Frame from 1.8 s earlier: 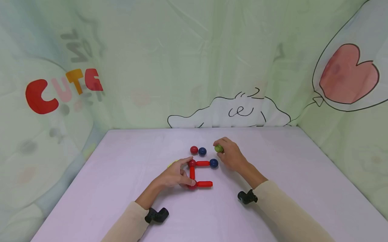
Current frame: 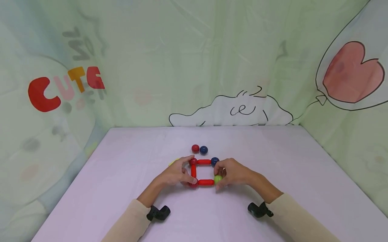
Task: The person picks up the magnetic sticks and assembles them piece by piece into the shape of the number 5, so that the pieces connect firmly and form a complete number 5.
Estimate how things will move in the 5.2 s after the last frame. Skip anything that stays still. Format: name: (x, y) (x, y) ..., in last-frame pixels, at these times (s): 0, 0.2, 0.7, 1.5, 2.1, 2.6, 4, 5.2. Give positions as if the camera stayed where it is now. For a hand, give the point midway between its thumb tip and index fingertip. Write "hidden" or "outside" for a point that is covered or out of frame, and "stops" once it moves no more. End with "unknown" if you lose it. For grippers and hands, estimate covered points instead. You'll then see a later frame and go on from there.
pink magnetic stick: hidden hidden hidden hidden (228, 163) (228, 165) (221, 187) (220, 186)
left hand: (205, 167) (205, 167) (205, 164) (205, 163) (205, 164) (206, 163) (205, 164) (195, 158)
right hand: (224, 181) (224, 182) (224, 178) (232, 162) (237, 163) (236, 166) (225, 175) (225, 171)

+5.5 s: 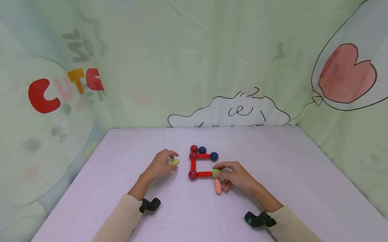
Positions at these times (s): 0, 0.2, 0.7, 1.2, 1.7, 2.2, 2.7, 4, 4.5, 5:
blue magnetic ball: (202, 150) (202, 150) (202, 150) (202, 150) (203, 150) (203, 150) (203, 146) (201, 169) (205, 183) (210, 197)
left hand: (187, 161) (185, 163) (188, 158) (202, 144) (214, 146) (214, 148) (213, 144) (212, 169) (216, 182) (221, 196)

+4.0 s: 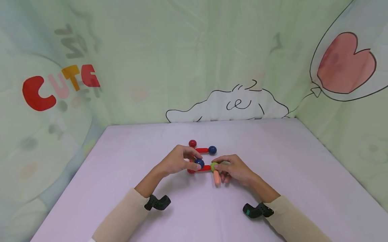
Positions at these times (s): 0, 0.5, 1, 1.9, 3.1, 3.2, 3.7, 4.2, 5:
blue magnetic ball: (199, 163) (203, 176) (208, 190) (217, 190) (220, 191) stops
left hand: (210, 163) (214, 175) (219, 189) (226, 190) (216, 182) (213, 175) (194, 136) (192, 140) (181, 160)

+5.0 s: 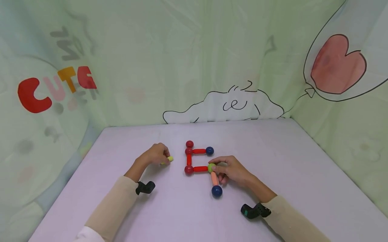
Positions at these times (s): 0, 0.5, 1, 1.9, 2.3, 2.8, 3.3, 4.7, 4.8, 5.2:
yellow-green magnetic stick: (168, 160) (171, 163) (179, 172) (200, 192) stops
left hand: (178, 161) (181, 165) (190, 174) (211, 194) (215, 194) (217, 193) (216, 190) (200, 140) stops

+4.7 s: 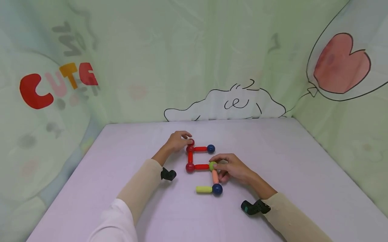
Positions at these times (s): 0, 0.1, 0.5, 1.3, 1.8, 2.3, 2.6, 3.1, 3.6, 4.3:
red magnetic ball: (190, 142) (190, 142) (188, 141) (182, 143) (178, 151) (181, 160) (182, 167) (188, 184) (190, 187) (191, 188)
left hand: (201, 139) (202, 140) (200, 140) (194, 144) (190, 151) (192, 160) (194, 168) (199, 184) (202, 188) (206, 193)

